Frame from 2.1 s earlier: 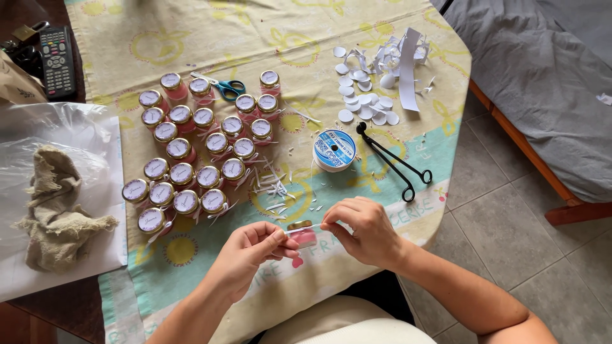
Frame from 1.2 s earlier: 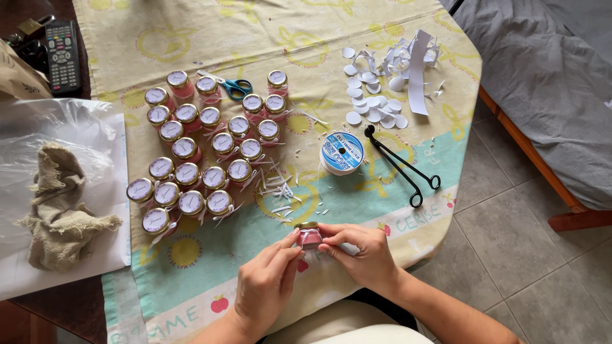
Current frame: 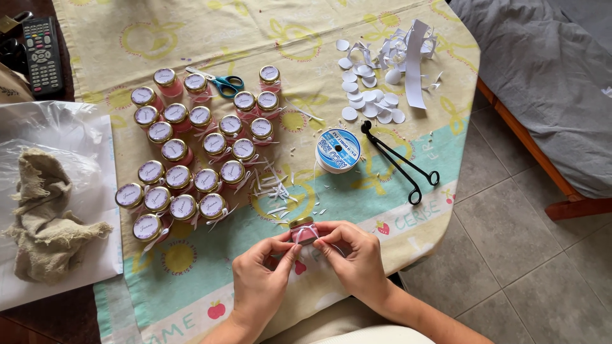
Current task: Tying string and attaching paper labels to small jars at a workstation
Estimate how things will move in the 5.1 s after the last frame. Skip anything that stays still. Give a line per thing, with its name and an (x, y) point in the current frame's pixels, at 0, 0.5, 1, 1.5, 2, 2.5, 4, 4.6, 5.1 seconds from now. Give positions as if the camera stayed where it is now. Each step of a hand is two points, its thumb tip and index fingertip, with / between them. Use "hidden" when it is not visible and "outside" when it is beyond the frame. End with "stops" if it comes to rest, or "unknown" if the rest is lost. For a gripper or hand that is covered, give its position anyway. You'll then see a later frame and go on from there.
small pink jar with gold lid: (304, 231) (306, 241) (307, 246) (311, 240) (311, 229) (302, 230) (314, 257) (305, 239) (293, 230)
thin white ribbon piece: (304, 229) (306, 237) (307, 242) (311, 245) (318, 234) (294, 236) hidden (308, 233) (301, 235)
left hand: (298, 247)/(298, 255) (285, 243)/(284, 245) (278, 244)/(278, 250) (294, 263)/(300, 268) (278, 249)/(285, 250) (285, 222)/(289, 236) (318, 256)/(298, 238) (310, 247)/(296, 250) (294, 241)/(296, 247)
right hand: (317, 243)/(320, 245) (327, 238)/(332, 240) (330, 240)/(337, 246) (337, 238)/(338, 243) (341, 236)/(344, 236) (324, 254)/(333, 254) (316, 251)/(311, 247) (310, 246)/(309, 245) (306, 239)/(307, 236)

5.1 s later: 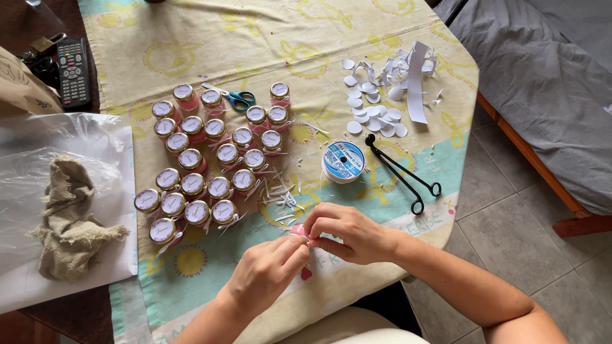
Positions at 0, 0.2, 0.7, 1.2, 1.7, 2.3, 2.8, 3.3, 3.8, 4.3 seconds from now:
thin white ribbon piece: (308, 240) (307, 241) (304, 243) (302, 245) (300, 245) (306, 244) (296, 232) (287, 219) (305, 232) (304, 227)
left hand: (302, 246)/(303, 252) (296, 250)/(303, 253) (304, 244)/(306, 243) (267, 240)/(272, 248) (271, 227)/(274, 231) (303, 259)/(291, 244) (298, 240)/(314, 226) (288, 239)/(290, 241) (288, 234)/(289, 231) (301, 229)/(300, 230)
right hand: (312, 243)/(314, 241) (313, 243)/(316, 242) (314, 249)/(313, 244) (318, 245)/(309, 243) (324, 256)/(327, 256) (333, 265)/(308, 231) (326, 237)/(319, 227) (309, 230)/(314, 234) (320, 233)/(327, 234) (310, 231)/(306, 230)

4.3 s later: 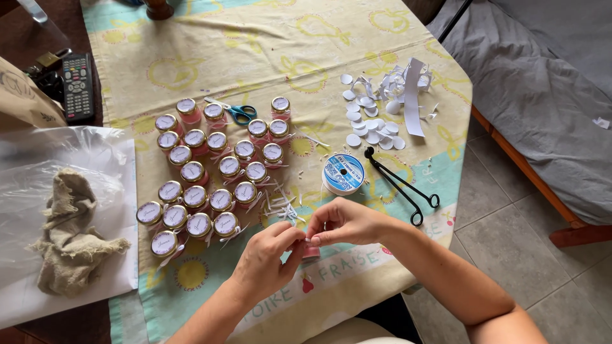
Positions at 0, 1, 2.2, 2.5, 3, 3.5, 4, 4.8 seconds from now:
thin white ribbon piece: (307, 240) (300, 248) stops
left hand: (304, 242)/(303, 243) (295, 244)/(289, 246) (299, 246)/(298, 248) (291, 237)/(286, 239) (299, 241)/(295, 243) (285, 236)/(284, 233) (294, 244)/(294, 237) (305, 253)/(294, 262)
right hand: (313, 244)/(308, 242) (300, 252)/(308, 249) (296, 247)/(306, 244) (297, 248)/(303, 245) (294, 243)/(306, 243) (301, 246)/(304, 249) stops

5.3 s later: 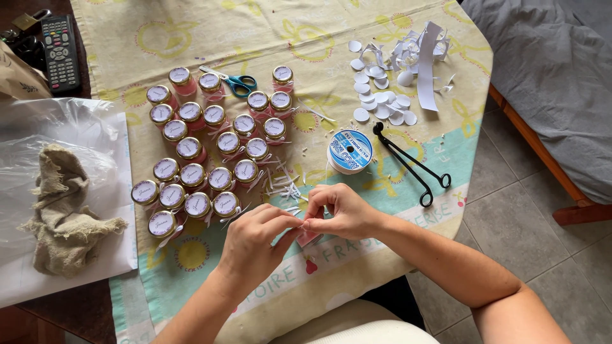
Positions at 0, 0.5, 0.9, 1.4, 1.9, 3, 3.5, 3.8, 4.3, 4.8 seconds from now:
left hand: (302, 227)/(302, 225) (303, 225)/(298, 230) (304, 227)/(300, 227) (302, 226)/(298, 228) (302, 240)/(296, 245) (308, 246)/(295, 207) (305, 238)/(298, 212) (307, 238)/(297, 215) (308, 246)/(298, 212) (311, 244)/(302, 208)
right hand: (300, 226)/(307, 227) (304, 217)/(305, 221) (304, 229)/(305, 226) (309, 224)/(310, 228) (313, 223)/(318, 224) (308, 244)/(294, 232) (310, 240)/(297, 214) (305, 231)/(301, 220) (310, 230)/(307, 225) (304, 230)/(305, 226)

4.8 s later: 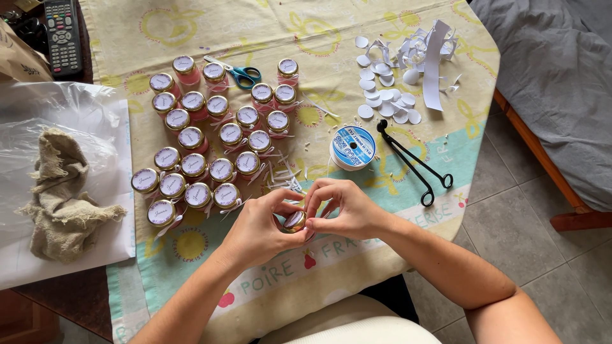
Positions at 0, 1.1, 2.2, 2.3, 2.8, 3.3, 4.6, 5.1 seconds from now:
small pink jar with gold lid: (297, 223) (299, 221) (298, 222) (299, 222) (302, 222) (298, 221) (291, 195) (286, 186)
thin white ribbon piece: (307, 230) (300, 216) (293, 202) (294, 204) (299, 218) (297, 220) (286, 197) (286, 183)
left hand: (312, 239)/(304, 202) (285, 218)/(284, 227) (285, 230)/(295, 218) (286, 231)/(297, 218) (292, 234)/(297, 223) (291, 235)/(289, 232) (286, 205)/(282, 187) (289, 199)/(278, 184)
right hand: (306, 224)/(306, 220) (305, 204)/(300, 203) (312, 226)/(300, 215) (311, 225)/(298, 212) (304, 218)/(313, 217) (306, 221)/(324, 227) (315, 185)/(320, 181) (298, 200)/(295, 190)

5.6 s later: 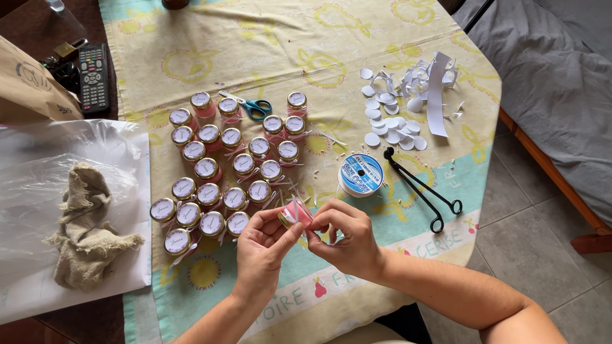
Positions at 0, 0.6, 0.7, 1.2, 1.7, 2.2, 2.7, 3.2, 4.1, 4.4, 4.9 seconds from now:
small pink jar with gold lid: (295, 215) (296, 217) (296, 216) (296, 218) (300, 223) (303, 226) (305, 227) (301, 236) (309, 244) stops
thin white ribbon piece: (299, 213) (299, 215) (299, 215) (297, 216) (302, 219) (302, 224) (303, 226) (305, 232) (307, 241) stops
left hand: (300, 228)/(286, 212) (302, 231)/(288, 213) (302, 231)/(289, 213) (301, 230)/(289, 211) (305, 236)/(295, 218) (309, 236)/(298, 223) (310, 238)/(298, 224) (309, 267)/(302, 226) (300, 246)/(292, 242) (307, 254)/(298, 248) (302, 243)/(302, 241)
right hand: (308, 230)/(312, 231) (306, 231)/(311, 230) (306, 231)/(312, 231) (307, 235)/(315, 235) (314, 221)/(315, 212) (310, 224)/(310, 222) (315, 220)/(315, 218) (310, 246)/(304, 217) (310, 257)/(311, 230) (310, 256)/(314, 236) (310, 242)/(311, 238)

